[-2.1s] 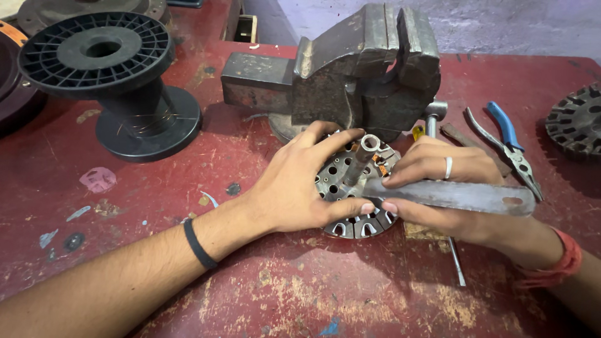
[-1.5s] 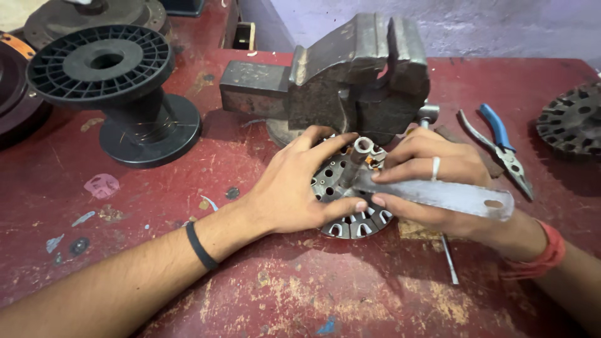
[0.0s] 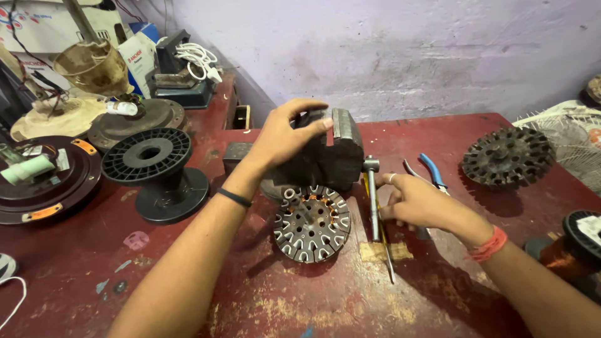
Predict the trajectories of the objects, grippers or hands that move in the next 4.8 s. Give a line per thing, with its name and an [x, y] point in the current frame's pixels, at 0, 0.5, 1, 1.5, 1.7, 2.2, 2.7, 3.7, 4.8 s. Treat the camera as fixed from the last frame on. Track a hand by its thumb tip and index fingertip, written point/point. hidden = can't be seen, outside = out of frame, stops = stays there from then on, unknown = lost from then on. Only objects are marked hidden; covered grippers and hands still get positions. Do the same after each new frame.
round fan stator with shaft, white slot liners and copper coils: [312, 223] [312, 223] [312, 223] [312, 223] [312, 223] [312, 223] [312, 223] [307, 235] [318, 195]
yellow-handled screwdriver: [380, 226] [388, 225] [398, 212] [409, 197] [423, 208] stops
steel bench vise handle: [374, 203] [374, 203] [374, 206] [364, 146] [364, 143] [370, 135] [365, 199] stops
left hand: [328, 123]/[322, 108] [333, 128]/[326, 112] [332, 127]/[327, 112] [334, 128]/[328, 113] [333, 127]/[328, 114] [349, 156]/[333, 112] [345, 156]/[328, 108] [315, 110]/[306, 81] [311, 190]/[311, 167]
right hand: [379, 215]/[375, 186] [381, 199]/[381, 180] [385, 259]/[376, 153] [370, 184]/[370, 152] [371, 182]/[373, 155] [370, 65]/[363, 86] [355, 252]/[353, 242] [332, 252]/[327, 229] [350, 170]/[343, 140]

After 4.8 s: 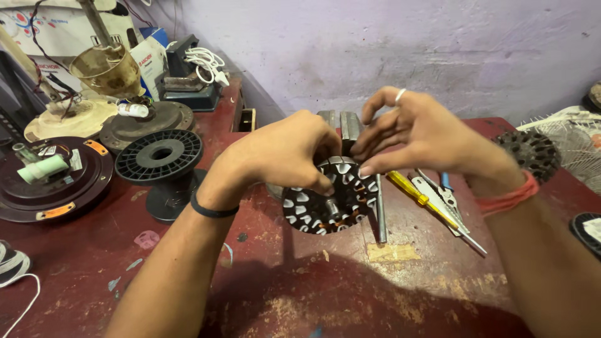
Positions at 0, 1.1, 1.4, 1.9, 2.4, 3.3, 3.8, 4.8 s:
round fan stator with shaft, white slot liners and copper coils: [330, 195] [338, 169] [336, 169] [338, 168] [339, 169] stops
steel bench vise handle: [380, 207] [380, 207] [380, 207] [383, 200] [387, 147] [382, 147] [389, 199] [383, 171]
left hand: [325, 189]/[324, 167] [331, 164]/[322, 141] [329, 160]/[321, 141] [330, 160]/[321, 143] [332, 162]/[324, 144] stops
right hand: [363, 170]/[355, 141] [368, 161]/[366, 148] [388, 161]/[382, 155] [397, 245]/[375, 227] [393, 139]/[389, 133] [372, 130]/[361, 135] [398, 166]/[394, 150] [377, 142]/[374, 136]

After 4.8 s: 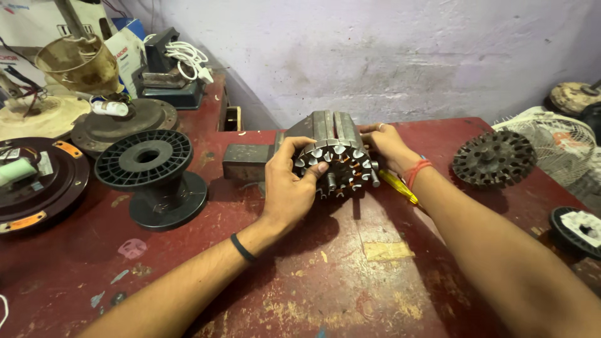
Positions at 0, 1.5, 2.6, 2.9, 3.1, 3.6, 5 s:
round fan stator with shaft, white slot liners and copper coils: [332, 170] [330, 169] [336, 176] [335, 183] [336, 184] [335, 188] [328, 196]
steel bench vise handle: [372, 167] [379, 188] [374, 167] [373, 161] [372, 161] [376, 173] [363, 140]
left hand: [324, 163]/[314, 145] [322, 162]/[312, 145] [326, 173]/[318, 154] [329, 187]/[324, 170] [327, 185]/[323, 166] [326, 188]/[319, 171] [322, 198]/[315, 181]
right hand: [363, 137]/[360, 132] [370, 146]/[366, 140] [359, 140]/[353, 135] [365, 145]/[359, 135] [370, 145]/[363, 129] [392, 171]/[379, 167] [376, 131]/[379, 114]

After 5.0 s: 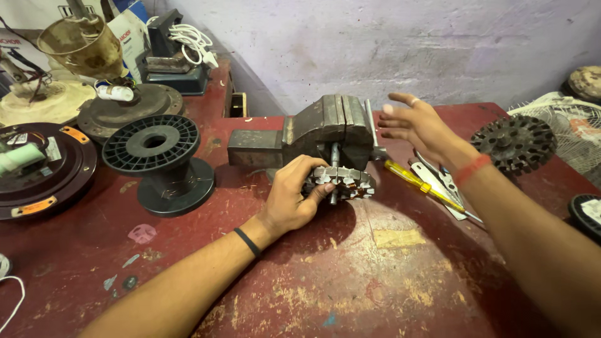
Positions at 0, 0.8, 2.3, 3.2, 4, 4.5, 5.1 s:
steel bench vise handle: [372, 127] [380, 188] [392, 148] [381, 186] [373, 125] [378, 117] [383, 191]
right hand: [385, 117]/[388, 100] [390, 237]/[376, 218] [425, 146]/[399, 137] [391, 189]/[390, 182] [374, 165]/[391, 147] [411, 79]/[388, 84] [411, 198]/[396, 180]

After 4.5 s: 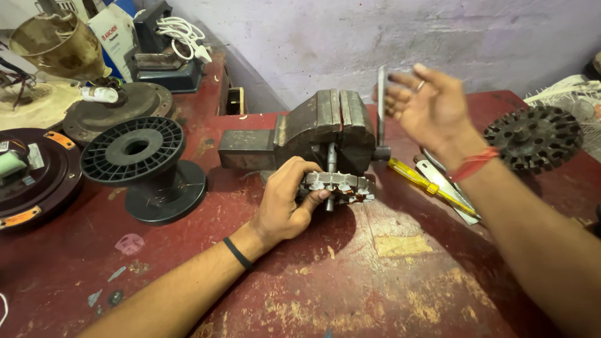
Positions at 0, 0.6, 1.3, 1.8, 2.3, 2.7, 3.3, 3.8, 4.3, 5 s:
steel bench vise handle: [381, 111] [385, 192] [385, 192] [383, 202] [375, 122] [398, 125] [387, 196] [389, 203] [378, 126] [395, 197]
left hand: [326, 189]/[319, 171] [332, 193]/[327, 174] [326, 166]/[315, 152] [325, 170]/[314, 156] [328, 172]/[319, 157] [327, 170]/[318, 156] [328, 173]/[318, 159] [333, 173]/[320, 159] [334, 178]/[323, 163] [331, 171]/[318, 157]
right hand: [417, 68]/[392, 74] [416, 201]/[400, 180] [406, 207]/[387, 124] [390, 244]/[380, 131] [380, 166]/[369, 121] [426, 101]/[398, 116] [400, 226]/[391, 204] [392, 244]/[369, 150] [387, 165]/[388, 134] [411, 204]/[388, 197]

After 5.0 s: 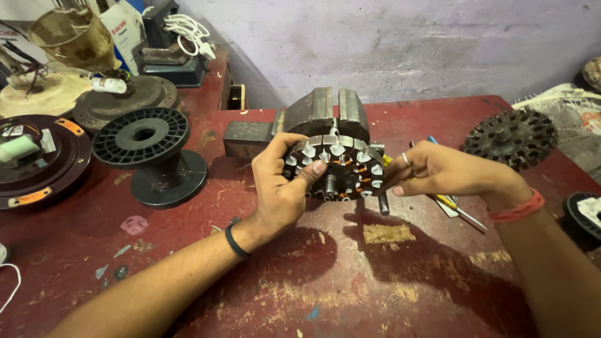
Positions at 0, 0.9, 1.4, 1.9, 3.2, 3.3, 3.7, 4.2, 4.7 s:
round fan stator with shaft, white slot liners and copper coils: [333, 169] [333, 157] [336, 148] stops
steel bench vise handle: [382, 188] [382, 186] [386, 180] [384, 113] [394, 133] [388, 108] [385, 140] [381, 188] [383, 186]
left hand: [322, 159]/[311, 146] [322, 144]/[311, 132] [326, 135]/[313, 122] stops
right hand: [396, 194]/[376, 188] [393, 228]/[374, 210] [390, 207]/[380, 196] [393, 92]/[395, 75] [401, 123]/[395, 119] [394, 83]/[399, 69] [371, 118]/[373, 113] [382, 219]/[378, 197] [369, 91]/[371, 83]

